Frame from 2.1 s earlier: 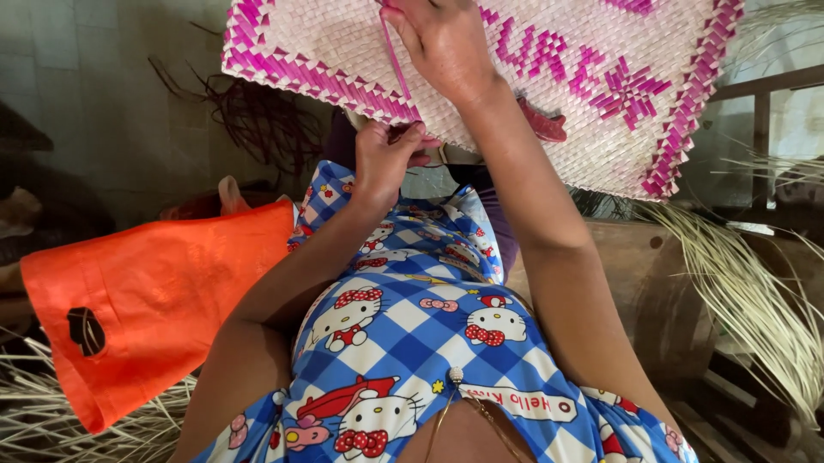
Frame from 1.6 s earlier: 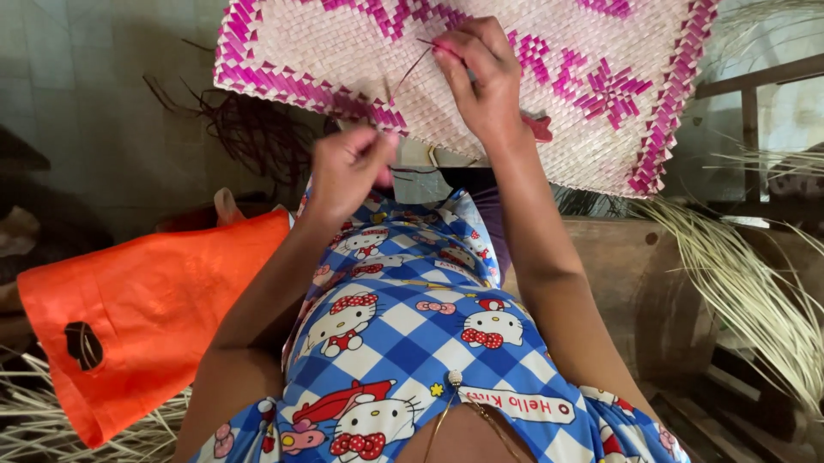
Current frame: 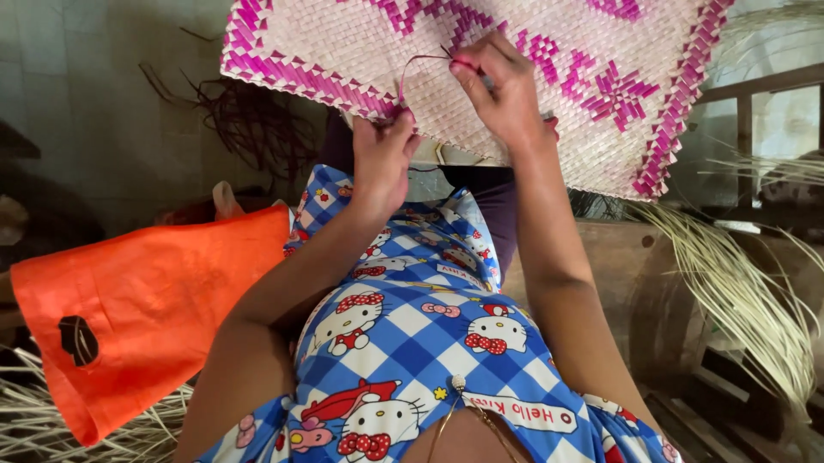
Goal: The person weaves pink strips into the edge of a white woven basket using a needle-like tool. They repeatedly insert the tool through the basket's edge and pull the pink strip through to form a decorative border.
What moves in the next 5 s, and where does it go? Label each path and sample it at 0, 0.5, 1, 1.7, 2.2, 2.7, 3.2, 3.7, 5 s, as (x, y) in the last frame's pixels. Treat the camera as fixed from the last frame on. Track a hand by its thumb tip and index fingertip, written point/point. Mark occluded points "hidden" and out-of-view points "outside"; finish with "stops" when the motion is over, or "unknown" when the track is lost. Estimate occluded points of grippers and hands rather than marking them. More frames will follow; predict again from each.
white woven basket with pink pattern: (479, 62) (514, 53) (514, 55) (514, 52) (517, 54) stops
pink strip: (412, 60) (408, 61) (393, 46) (402, 48) (399, 43) (397, 40) (381, 46) (381, 52) (384, 62)
metal needle tool: (448, 54) (437, 55) (408, 50) (434, 73) (417, 78) (416, 77) (409, 81) (408, 85) (412, 98)
left hand: (411, 119)/(382, 112) (409, 117)/(382, 117) (418, 131)/(391, 124) (418, 118)/(401, 119) (418, 124)/(393, 126) (420, 123)/(411, 127) (418, 128)/(410, 139) (413, 129)/(380, 144) (408, 129)/(376, 142)
right hand: (453, 61)/(454, 65) (441, 64)/(445, 73) (400, 42)/(403, 47) (416, 40)/(419, 47) (410, 31)/(414, 41) (406, 25)/(411, 38) (392, 32)/(397, 48) (394, 47)/(395, 56) (397, 65)/(400, 70)

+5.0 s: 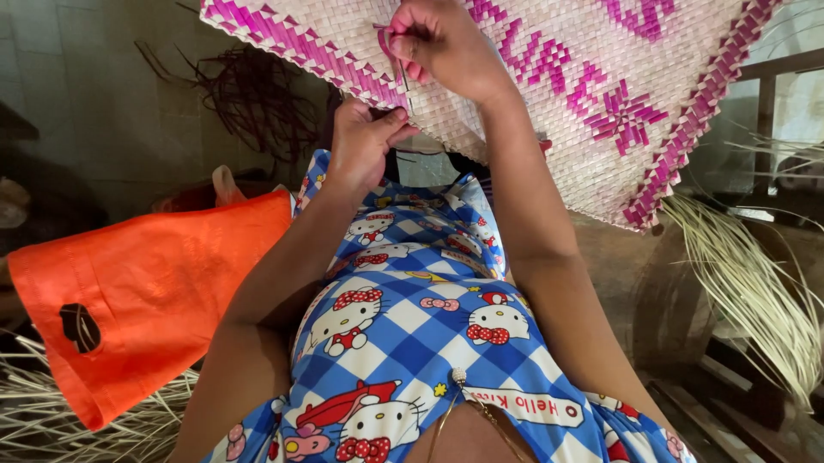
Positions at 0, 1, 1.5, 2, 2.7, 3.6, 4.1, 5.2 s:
pink strip: (384, 41) (400, 40) (398, 45) (399, 48) (395, 74) (398, 75) (391, 73) (389, 83)
metal needle tool: (404, 82) (412, 91) (410, 97) (414, 106) (400, 99) (405, 111) (406, 116) (409, 124)
left hand: (402, 116)/(366, 123) (428, 132)/(400, 125) (410, 117)/(394, 122) (409, 117)/(380, 125) (385, 81)/(380, 83) (407, 83)/(393, 74) (397, 87)/(387, 75) (388, 89)/(393, 84)
right hand: (395, 46)/(395, 51) (403, 54)/(399, 39) (401, 61)/(398, 62) (420, 128)/(430, 145) (410, 136)/(423, 145) (415, 139)/(429, 153) (416, 146)/(428, 158) (414, 130)/(424, 133)

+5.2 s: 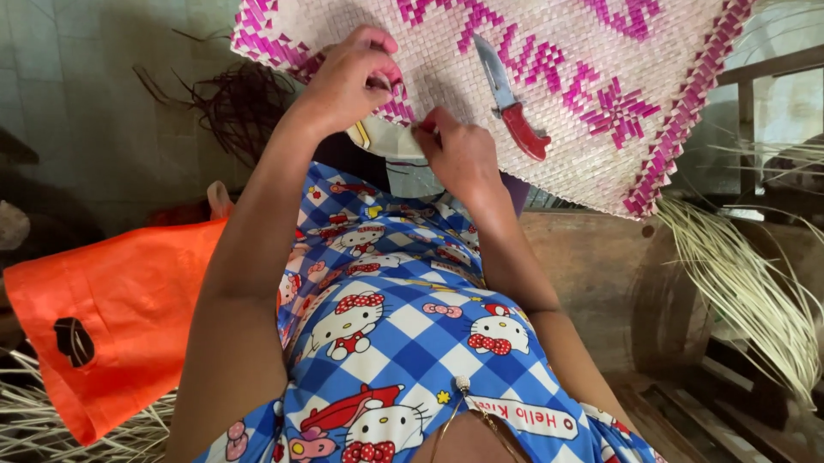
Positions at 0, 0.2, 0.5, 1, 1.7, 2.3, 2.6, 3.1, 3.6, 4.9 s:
pink strip: (391, 85) (394, 86) (400, 93) (397, 93) (403, 98) (409, 118) (415, 130) stops
metal needle tool: (412, 123) (414, 125) (416, 130) (418, 134) (415, 131) (420, 141) (429, 149) (426, 153) hidden hidden
right hand: (418, 129)/(427, 133) (425, 133)/(422, 137) (421, 138)/(424, 133) (425, 145)/(431, 148) (432, 151)/(423, 150) (430, 157)/(421, 153) (453, 156)/(453, 139) (430, 163)/(429, 154) (427, 147)/(436, 153) (429, 153)/(429, 161)

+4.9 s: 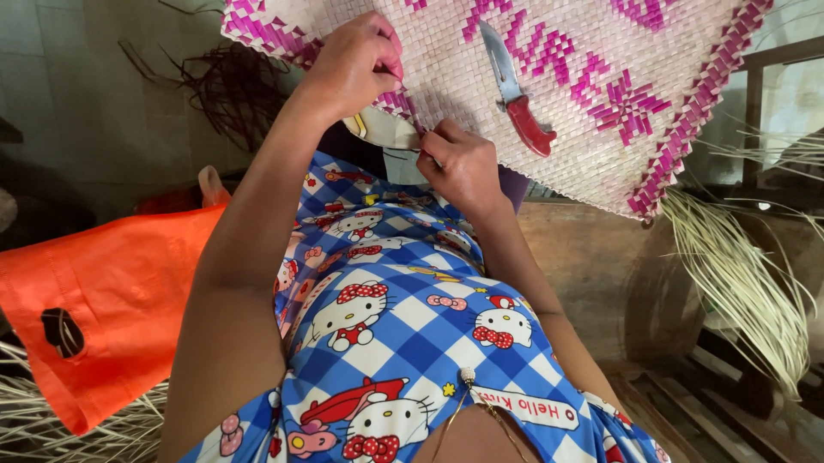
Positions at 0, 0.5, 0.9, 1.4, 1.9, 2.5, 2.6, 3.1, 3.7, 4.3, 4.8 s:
pink strip: (416, 121) (422, 137) (422, 133) (422, 132) (422, 133) (421, 136) (422, 135) (427, 138) (438, 119) stops
metal needle tool: hidden (431, 155) hidden hidden hidden hidden hidden (444, 167) (463, 114) (470, 78) (467, 77)
left hand: (400, 81)/(396, 77) (405, 74)/(398, 73) (398, 72)/(398, 77) (400, 79)/(398, 81) (404, 76)/(395, 75) (396, 57)/(388, 61) (399, 60)/(389, 58) (408, 85)/(404, 70) (440, 119)/(444, 111) (439, 118)/(441, 115) (436, 126)/(433, 126)
right hand: (431, 145)/(431, 155) (433, 156)/(425, 149) (439, 155)/(429, 155) (438, 152)/(428, 152) (442, 160)/(436, 166) (442, 160)/(433, 163) (441, 160)/(433, 164) (452, 177)/(448, 172) (477, 115)/(479, 113) (451, 101)/(457, 92) (448, 106)/(451, 95)

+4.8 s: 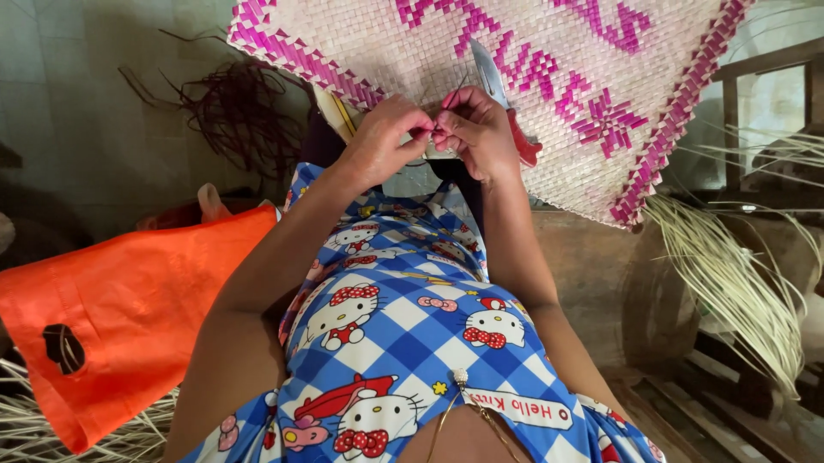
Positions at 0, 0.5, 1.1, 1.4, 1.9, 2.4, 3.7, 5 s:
metal needle tool: (458, 89) (456, 89) (470, 109) (477, 116) (478, 106) (469, 107) (467, 93) (468, 91)
right hand: (440, 115)/(443, 106) (442, 115)/(444, 107) (436, 129)/(447, 118) (438, 126)/(449, 118) (445, 123)/(452, 114) (443, 121)/(454, 114) (443, 117)/(449, 113) (461, 98)/(457, 95)

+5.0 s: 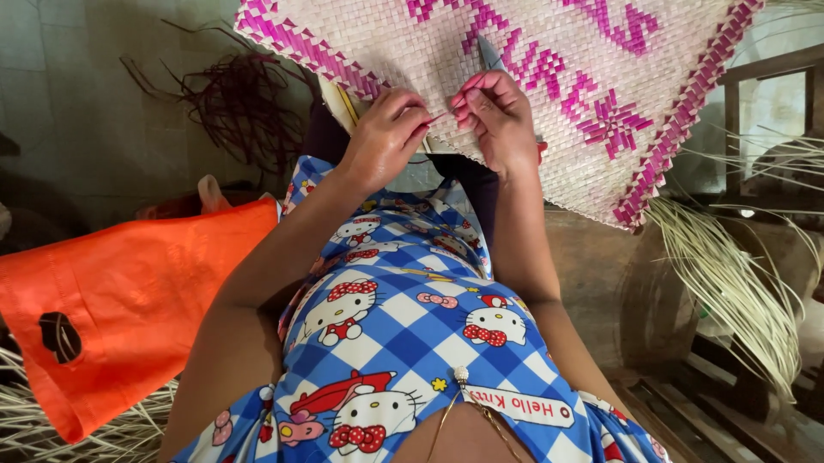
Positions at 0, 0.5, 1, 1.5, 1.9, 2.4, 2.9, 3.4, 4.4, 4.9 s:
white woven basket with pink pattern: (509, 64) (507, 61) (523, 60) (525, 56) (528, 60) (529, 65) stops
pink strip: (434, 118) (433, 138) stops
metal needle tool: (476, 87) (507, 56) (463, 63) (479, 56) (456, 53) (435, 61) (431, 67) (430, 71) (426, 73) (426, 86)
left hand: (427, 125)/(425, 119) (373, 107)/(371, 102) (368, 71)/(325, 31) (419, 110)/(400, 113) (420, 110)/(406, 108) (421, 113)/(413, 103) (420, 113)/(411, 108) (422, 117)/(411, 112) (417, 113)/(414, 104) (417, 115)/(412, 112)
right hand: (469, 94)/(466, 91) (499, 79)/(495, 80) (460, 87)/(461, 80) (480, 82)/(478, 65) (459, 49)/(456, 57) (436, 43)/(436, 52) (432, 41)/(436, 49) (429, 52)/(432, 57) (422, 68)/(425, 67) (421, 72)/(424, 71)

